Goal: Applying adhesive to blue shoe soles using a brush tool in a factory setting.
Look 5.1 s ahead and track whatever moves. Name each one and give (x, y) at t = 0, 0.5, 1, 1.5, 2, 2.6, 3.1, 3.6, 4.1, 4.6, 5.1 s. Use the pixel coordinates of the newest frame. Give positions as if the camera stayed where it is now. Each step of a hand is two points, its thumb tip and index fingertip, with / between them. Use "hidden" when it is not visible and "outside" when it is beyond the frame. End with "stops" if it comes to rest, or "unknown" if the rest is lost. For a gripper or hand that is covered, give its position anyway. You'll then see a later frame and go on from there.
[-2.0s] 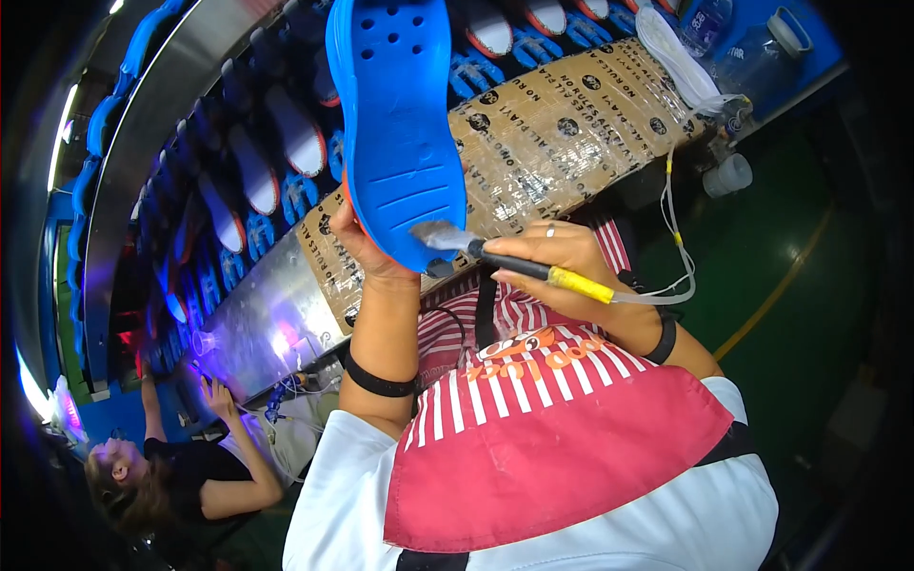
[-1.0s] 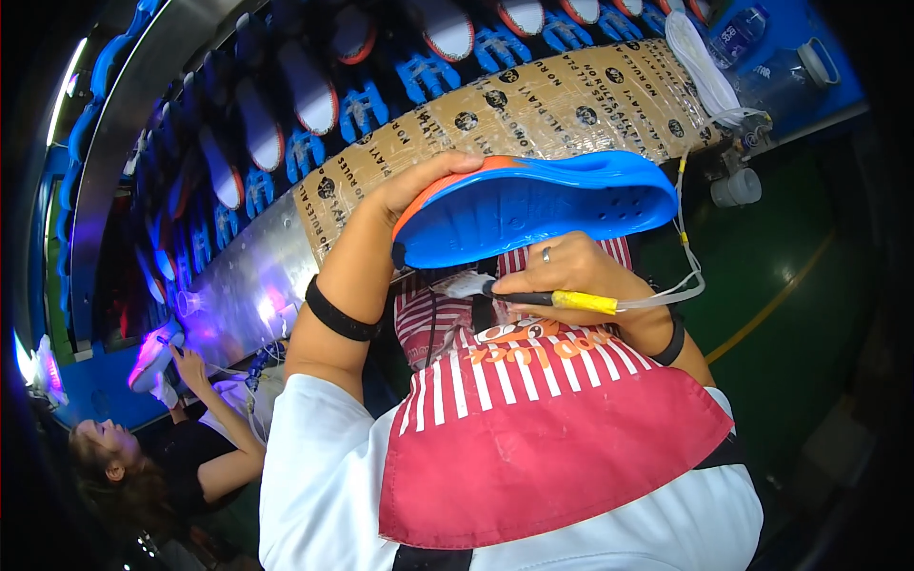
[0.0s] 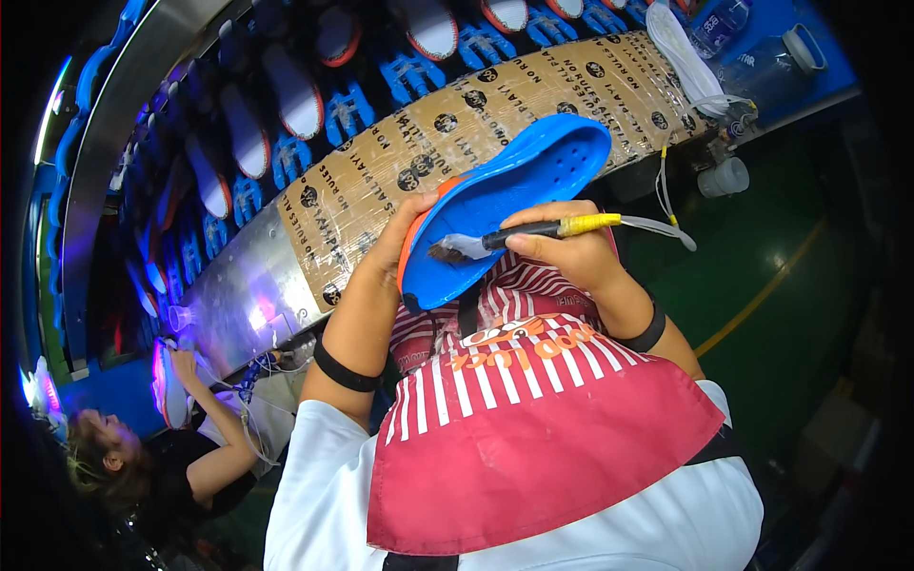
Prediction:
glue brush with yellow and black handle: (526, 233) (523, 227) (580, 196) (594, 199) (597, 213) (603, 213) (614, 221) (626, 226) (656, 219) (661, 236) (660, 239)
blue shoe sole with orange edge: (500, 207) (448, 188) (417, 132) hidden hidden hidden hidden (81, 82) hidden hidden hidden
left hand: (431, 189)/(469, 190) (378, 182)/(423, 172) (393, 191)/(318, 145) unknown
right hand: (511, 247)/(506, 230) (509, 235)/(507, 210) (570, 203)/(566, 183) (587, 206)/(583, 187) (590, 220)/(589, 203) (595, 219)/(594, 202) (601, 224)/(601, 207) (615, 230)/(618, 213) (644, 220)/(646, 202) (651, 237)/(653, 220) (650, 238)/(649, 221)

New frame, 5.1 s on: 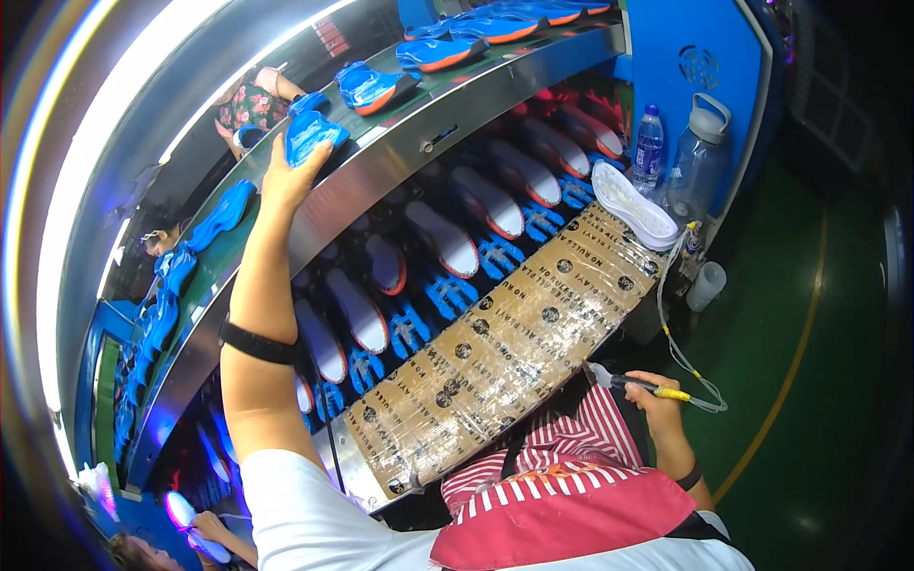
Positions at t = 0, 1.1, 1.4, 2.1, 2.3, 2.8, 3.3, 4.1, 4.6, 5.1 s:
glue brush with yellow and black handle: (637, 384) (629, 384) (636, 387) (638, 385) (636, 385) (634, 387) (627, 386) (545, 399) (542, 434) (556, 432)
blue shoe sole with orange edge: (310, 136) (313, 125) (321, 121) (321, 110) (326, 120) stops
blue shoe sole with orange edge: (224, 214) (224, 214) (224, 214) (224, 214) (224, 214) (228, 246) (304, 280) (525, 360) (504, 359) (491, 354)
left hand: (322, 147)/(272, 138) (288, 124)/(253, 123) (344, 108)/(301, 109) (319, 114)/(286, 117) (261, 150)/(242, 150) (167, 291)/(170, 273) (296, 318)/(340, 265) (505, 403)/(542, 386) (494, 397)/(529, 385) (479, 395)/(529, 368)
right hand: (628, 387)/(626, 374) (618, 389)/(618, 375) (624, 389)/(624, 376) (628, 388)/(628, 374) (625, 390)/(624, 378) (621, 392)/(620, 378) (620, 388)/(616, 376) (533, 397)/(529, 382) (529, 432)/(526, 413) (538, 434)/(536, 414)

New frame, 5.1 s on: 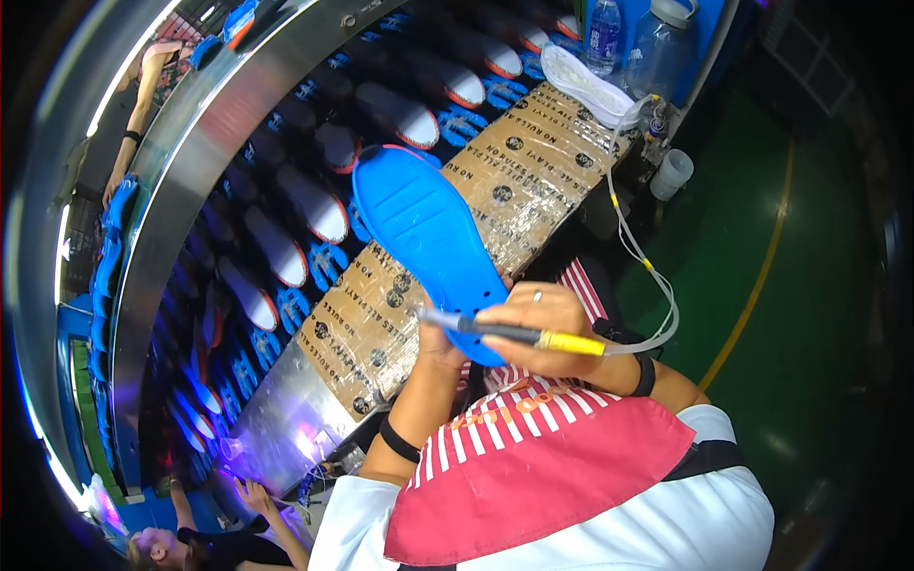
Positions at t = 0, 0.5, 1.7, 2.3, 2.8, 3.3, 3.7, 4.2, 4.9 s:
glue brush with yellow and black handle: (511, 333) (500, 323) (506, 372) (497, 361) (517, 338) (528, 299) (488, 269) (428, 307) (436, 350)
blue shoe sole with orange edge: (431, 246) (400, 245) (491, 290) (466, 310) (412, 273) (409, 292) (430, 277) (421, 257) (398, 256)
left hand: (421, 293)/(476, 260) (396, 296)/(447, 247) (460, 281)/(475, 292) (442, 297)/(450, 310) (393, 286)/(418, 288) (360, 320)/(408, 288) (379, 311)/(437, 275) (386, 311)/(421, 273) (364, 305)/(411, 258)
right hand: (491, 336)/(486, 312) (485, 342)/(477, 314) (500, 383)/(483, 372) (497, 372)/(479, 359) (509, 357)/(495, 340) (525, 315)/(512, 291) (468, 278)/(463, 260) (420, 306)/(412, 287) (433, 355)/(420, 338)

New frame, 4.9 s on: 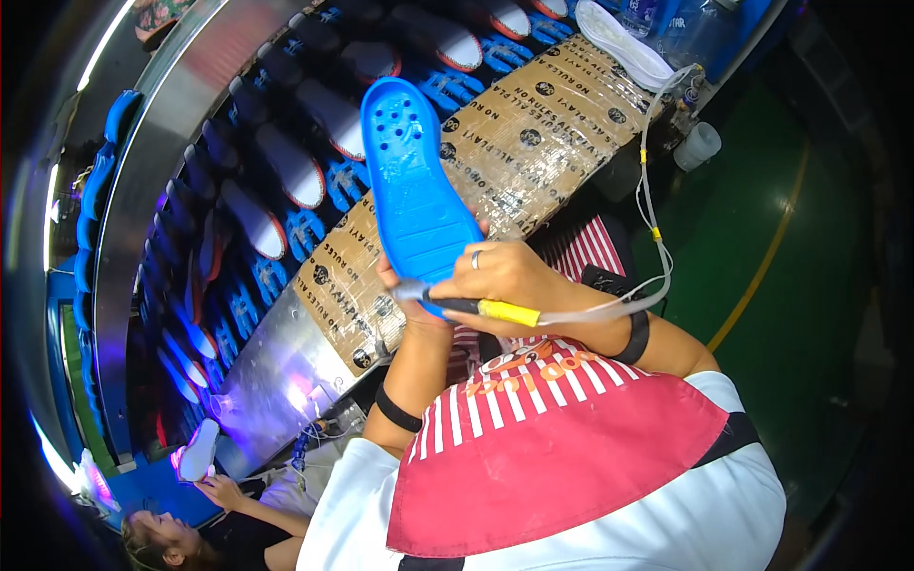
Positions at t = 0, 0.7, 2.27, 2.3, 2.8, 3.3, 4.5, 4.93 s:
glue brush with yellow and black handle: (460, 304) (504, 285) (525, 324) (521, 320) (521, 328) (544, 238) (587, 233) (599, 250)
blue shoe sole with orange edge: (417, 197) (390, 176) (500, 252) (498, 253) (465, 252) (469, 259) hidden outside
left hand: (379, 249)/(432, 200) (344, 239)/(397, 180) (434, 212)/(473, 223) (434, 213)/(471, 223) (401, 224)/(439, 229) (412, 254)/(451, 245) (114, 110)/(82, 133) outside/(142, 21)
right hand: (456, 309)/(444, 290) (489, 306)/(475, 276) (515, 339)/(500, 326) (514, 335)/(500, 322) (512, 337)/(498, 316) (531, 244)/(528, 230) (578, 241)/(573, 220) (586, 257)/(584, 239)

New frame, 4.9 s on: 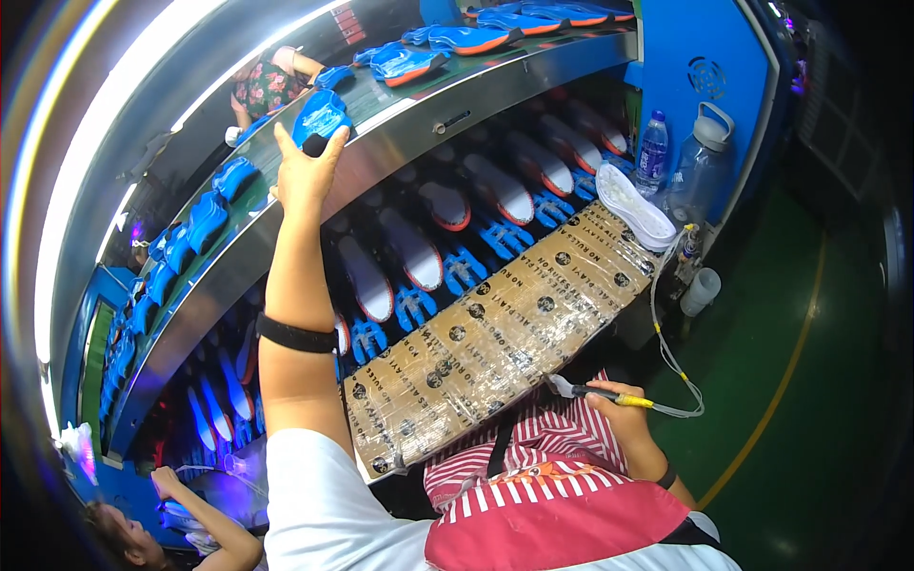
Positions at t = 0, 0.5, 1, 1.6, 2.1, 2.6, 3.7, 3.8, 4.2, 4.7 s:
glue brush with yellow and black handle: (600, 393) (602, 398) (598, 399) (596, 400) (594, 403) (589, 367) (523, 449) (532, 433) (531, 437) (535, 452)
blue shoe sole with orange edge: (321, 118) (338, 92) (349, 96) (349, 96) (349, 96) (349, 96) hidden hidden hidden hidden
blue shoe sole with orange edge: (234, 177) (234, 177) (240, 173) (236, 172) (298, 239) (497, 340) (442, 343) (433, 340) (498, 333) (531, 389)
left hand: (347, 132)/(274, 128) (371, 103)/(308, 94) (250, 189)/(235, 166) (202, 171)/(194, 163) (264, 264)/(315, 217) (472, 352)/(521, 346) (425, 369)/(486, 343) (414, 364)/(476, 339) (449, 344)/(489, 339) (515, 367)/(520, 382)
right hand: (589, 397)/(589, 384) (590, 403)/(590, 389) (587, 405)/(587, 390) (584, 404)/(583, 391) (584, 409)/(580, 394) (578, 377)/(573, 357) (513, 458)/(505, 440) (519, 448)/(511, 425) (521, 450)/(513, 433) (527, 461)/(516, 450)

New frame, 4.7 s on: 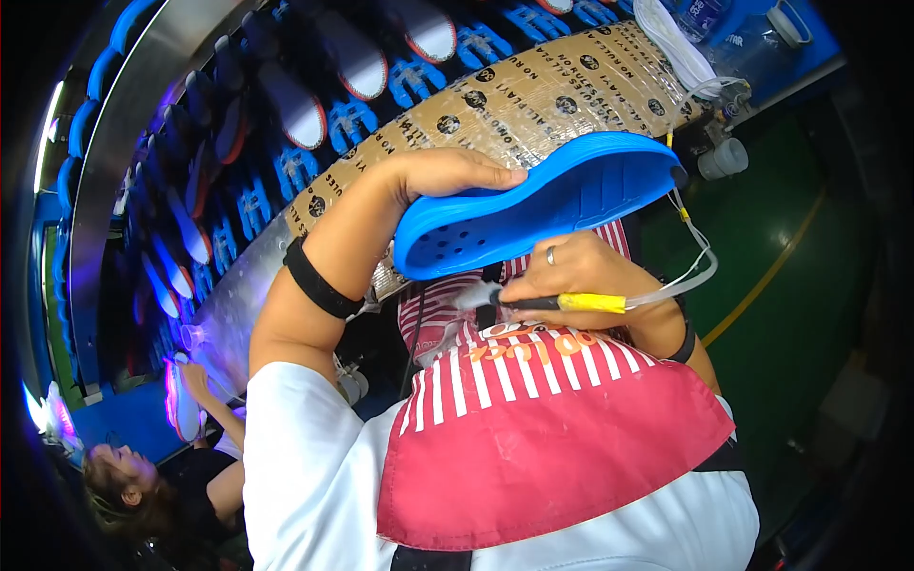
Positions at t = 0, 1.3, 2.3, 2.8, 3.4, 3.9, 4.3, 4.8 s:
glue brush with yellow and black handle: (540, 301) (576, 227) (494, 215) (505, 213) (519, 265) (538, 261) (530, 274) (520, 290)
blue shoe sole with orange edge: (536, 207) (398, 176) (467, 141) (450, 117) (403, 95) (391, 87) (439, 106) (529, 186)
left hand: (521, 173)/(521, 195) (334, 171)/(395, 135) (408, 195)/(472, 169) (383, 173)/(476, 128) (339, 160)/(434, 97) (327, 156)/(435, 92) (343, 137)/(449, 98) (455, 135)/(495, 154)
right hand: (526, 311)/(514, 294) (563, 244)/(559, 212) (474, 220)/(477, 190) (484, 224)/(487, 191) (501, 285)/(489, 251) (512, 296)/(497, 258) (517, 306)/(497, 278) (510, 302)/(496, 281)

